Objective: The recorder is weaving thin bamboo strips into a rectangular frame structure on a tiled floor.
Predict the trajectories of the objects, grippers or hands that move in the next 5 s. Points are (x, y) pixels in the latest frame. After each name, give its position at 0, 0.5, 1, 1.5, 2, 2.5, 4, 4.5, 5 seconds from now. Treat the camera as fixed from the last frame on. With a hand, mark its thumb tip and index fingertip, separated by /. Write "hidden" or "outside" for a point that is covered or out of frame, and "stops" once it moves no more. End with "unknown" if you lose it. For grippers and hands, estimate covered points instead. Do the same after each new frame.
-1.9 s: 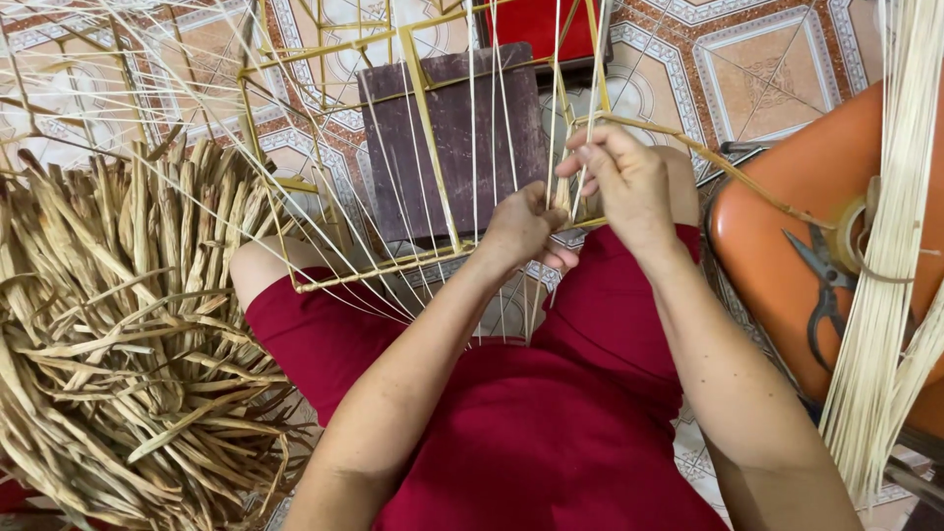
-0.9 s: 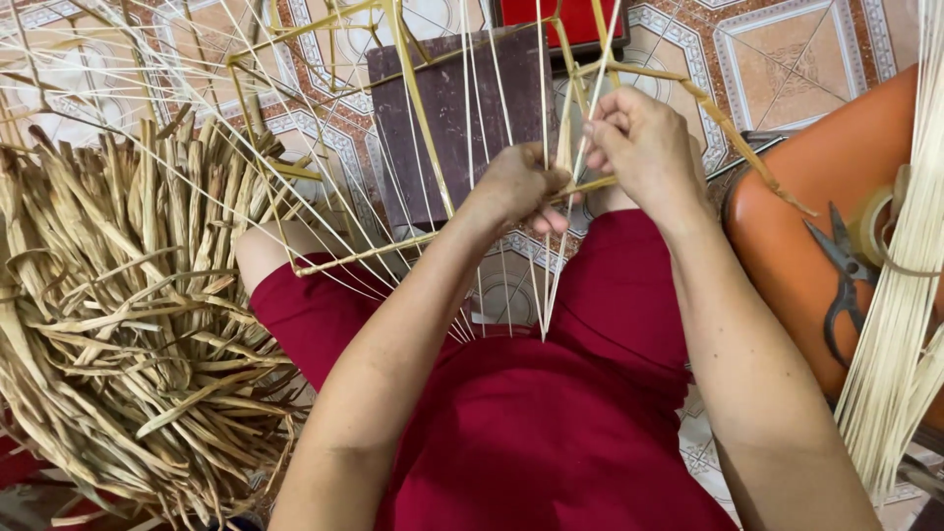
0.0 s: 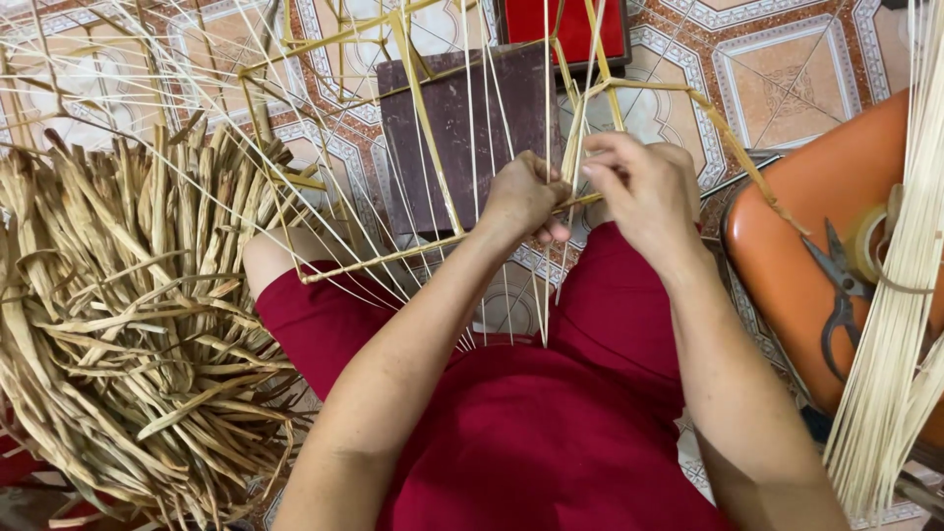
flat tan binding strip: (679, 89) (686, 95) (620, 139) (650, 244) (756, 286) outside (713, 38) (589, 48) (591, 56)
thin white bamboo strip: (587, 96) (590, 74) (565, 75) (554, 86) (561, 85) (557, 75) (556, 72) (548, 72) (543, 76)
left hand: (565, 186)/(555, 182) (557, 194)/(568, 191) (568, 183)/(570, 200) (573, 197)/(575, 197) (572, 196)/(573, 194) (577, 182)/(564, 180) (597, 191)/(594, 184) (581, 185)/(575, 203) (574, 193)/(570, 207)
right hand: (591, 165)/(591, 155) (583, 220)/(584, 165) (620, 230)/(610, 240) (659, 263)/(648, 268) (759, 299)/(733, 317) (740, 110)/(703, 146) (895, 22)/(834, 8) (911, 239)/(921, 244) (905, 243)/(913, 243)

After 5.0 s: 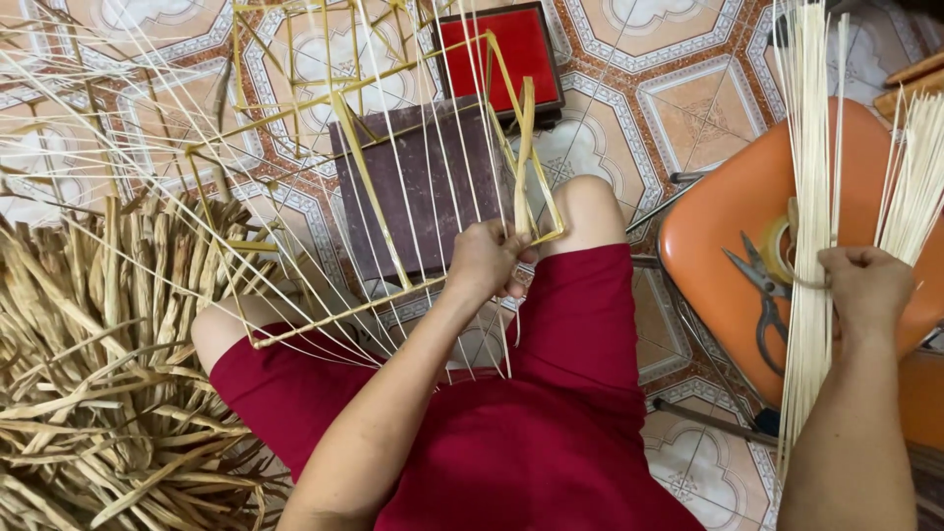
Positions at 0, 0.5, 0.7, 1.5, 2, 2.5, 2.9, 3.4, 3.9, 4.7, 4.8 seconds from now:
flat tan binding strip: (528, 111) (526, 109) (529, 108) (531, 111) (533, 112) (539, 108) (536, 112) (531, 108) (534, 109) (557, 145) (559, 194)
thin white bamboo strip: (487, 130) (490, 124) (492, 124) (498, 127) (498, 128) (510, 124) (509, 127) (501, 128) (479, 134) (495, 136) (495, 136)
thin white bamboo strip: (835, 229) (850, 231) (856, 232) (868, 230) (780, 199) (670, 159) (558, 118) (548, 125) (548, 122) (527, 134) (531, 126)
left hand: (526, 235)/(524, 247) (525, 235)/(524, 246) (526, 234)/(525, 245) (527, 236)/(526, 246) (531, 235)/(527, 239) (531, 224)/(532, 228) (527, 224)/(529, 230) (525, 229)/(517, 226) (522, 233)/(531, 236) stops
right hand: (831, 257)/(837, 256) (853, 252)/(858, 254) (862, 255)/(863, 249) (879, 249)/(876, 250) unknown

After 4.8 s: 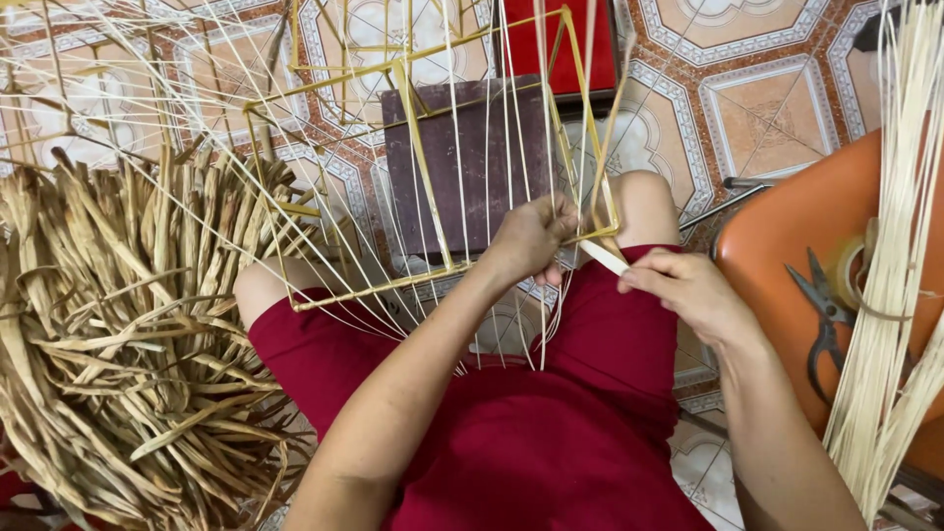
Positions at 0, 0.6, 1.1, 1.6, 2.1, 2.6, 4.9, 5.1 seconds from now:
flat tan binding strip: (605, 184) (707, 257) (696, 147) (587, 255) (686, 291) (649, 139) (599, 153) (594, 154)
thin white bamboo strip: (547, 118) (553, 118) (539, 111) (532, 114) (528, 112) (525, 118) (512, 126) (507, 124)
thin white bamboo strip: hidden hidden hidden hidden hidden hidden (798, 127) (765, 115)
left hand: (572, 216)/(573, 229) (580, 219)/(579, 228) (566, 230)/(571, 219) (591, 225)/(582, 239) (584, 222)/(589, 229) (587, 223)/(581, 229) (586, 216)/(585, 218) (583, 215)/(582, 218)
right hand: (628, 277)/(620, 289) (715, 253)/(681, 260) (689, 89)/(664, 110) (592, 265)/(588, 254) (687, 259)/(674, 274) (873, 122)/(847, 107) outside/(941, 93) outside/(888, 51)

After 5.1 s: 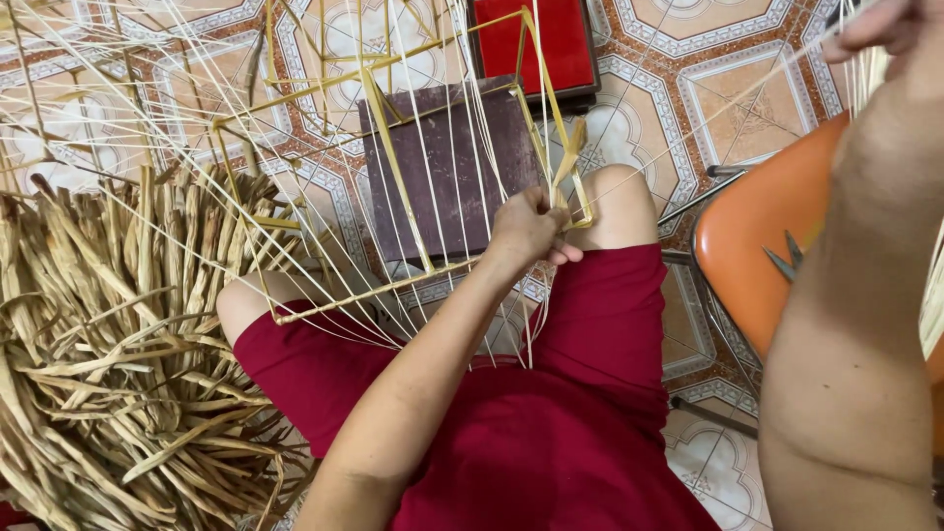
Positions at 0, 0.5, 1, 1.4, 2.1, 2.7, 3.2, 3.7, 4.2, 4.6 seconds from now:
flat tan binding strip: (571, 150) (567, 160) (568, 153) (577, 128) (557, 141) (623, 251) (689, 281) (643, 192) (622, 232) (626, 223)
thin white bamboo strip: (484, 125) (496, 120) (489, 121) (479, 116) (487, 118) (491, 111) (508, 114) (508, 109) stops
thin white bamboo strip: (544, 111) (541, 112) (531, 112) (512, 107) (522, 110) (541, 102) (555, 103) (581, 93) (577, 93) (561, 93)
thin white bamboo strip: (730, 103) (588, 101) (586, 99) (588, 89) (647, 94) (569, 94) (593, 93) (680, 132) (705, 184) (639, 83)
left hand: (564, 212)/(563, 215) (565, 208)/(564, 207) (557, 214)/(553, 206) (554, 213)/(558, 212) (556, 217)/(572, 213) (558, 204)/(572, 205) (561, 210)/(561, 188) (576, 227)/(568, 217) (559, 237)/(568, 219) (559, 234)/(570, 224)
right hand: (915, 6)/(844, 34) (593, 108)/(589, 104) (608, 245)/(593, 240) (571, 251)/(566, 213) (557, 246)/(552, 215) (619, 244)/(614, 250) (678, 248)/(656, 265) (628, 145)/(582, 150) (640, 224)/(628, 214) (663, 249)/(667, 232)

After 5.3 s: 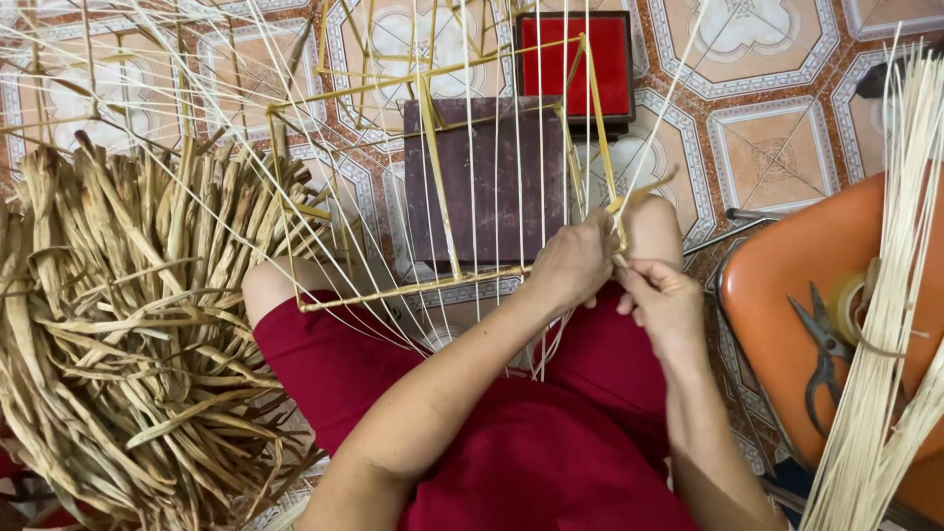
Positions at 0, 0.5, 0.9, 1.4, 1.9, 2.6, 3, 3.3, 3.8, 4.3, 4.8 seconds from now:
flat tan binding strip: (621, 236) (656, 293) (707, 319) (732, 302) (735, 281) (668, 215) (627, 184) (625, 183) (624, 226) (686, 310) (656, 165)
thin white bamboo strip: (587, 118) (579, 124) (654, 128) (574, 132) (639, 126) (617, 127) (632, 126) (590, 126) (583, 124) (591, 120) (583, 120)
thin white bamboo strip: (659, 118) (675, 125) (684, 125) (651, 130) (669, 125) (730, 176) (774, 193) (704, 127) (653, 124) (626, 118) (592, 120)
left hand: (615, 238)/(605, 240) (576, 210)/(588, 214) (557, 304)/(561, 288) (601, 303)/(599, 325) (590, 270)/(585, 258) (610, 251)/(611, 238) (598, 250)/(607, 232) (616, 243)/(607, 242) (617, 229)/(608, 241) (612, 229)/(608, 237) (615, 220)/(604, 236)
right hand: (628, 273)/(622, 265) (682, 271)/(678, 286) (709, 298)/(692, 306) (754, 288)/(689, 262) (757, 267)/(696, 239) (661, 176)/(623, 175) (719, 209)/(705, 205) (618, 273)/(631, 245) (635, 269)/(635, 266) (683, 282)/(676, 291) (680, 153)/(653, 162)

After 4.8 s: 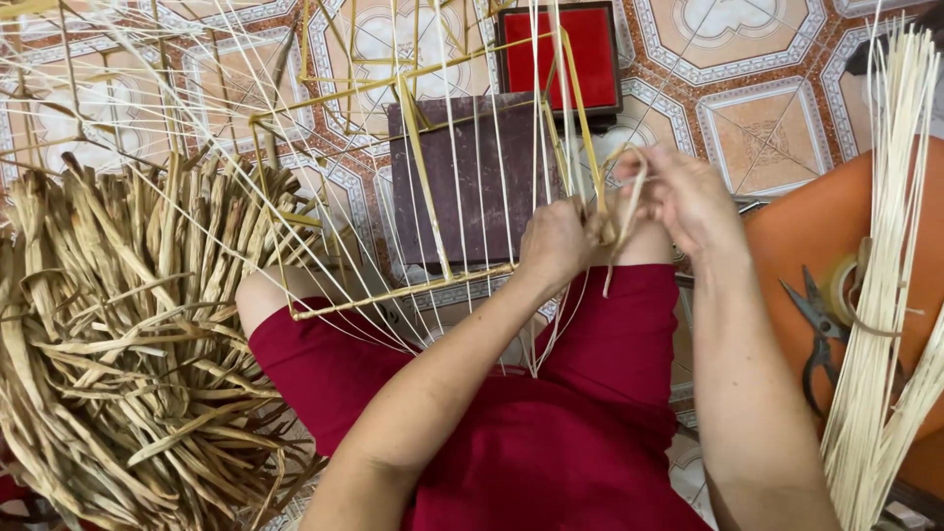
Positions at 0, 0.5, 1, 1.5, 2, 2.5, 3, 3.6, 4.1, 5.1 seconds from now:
flat tan binding strip: (640, 162) (608, 194) (634, 211) (712, 212) (754, 261) (635, 296) (622, 263) (615, 270) (608, 277) (766, 210)
thin white bamboo strip: (566, 121) (563, 128) (562, 127) (568, 131) (570, 133) (569, 131) (560, 128) (547, 119) (562, 115) (567, 116)
thin white bamboo strip: (575, 121) (589, 123) (569, 127) (637, 125) (642, 126) (628, 126) (630, 117) (647, 102) (629, 102) (603, 106)
left hand: (603, 218)/(593, 235) (597, 230)/(586, 241) (600, 214)/(592, 225) (629, 232)/(632, 214) (615, 235)/(618, 219) (606, 233)/(609, 218) (617, 247)/(614, 224) (629, 237)/(629, 205) (622, 229)/(618, 209) (616, 248)/(631, 229)
right hand: (664, 150)/(638, 159) (613, 205)/(598, 195) (646, 211)/(638, 221) (742, 220)/(726, 215) (819, 263)/(812, 264) (618, 316)/(626, 317) (592, 259)/(597, 272) (629, 245)/(625, 246) (620, 244)/(622, 238) (918, 182)/(867, 217)

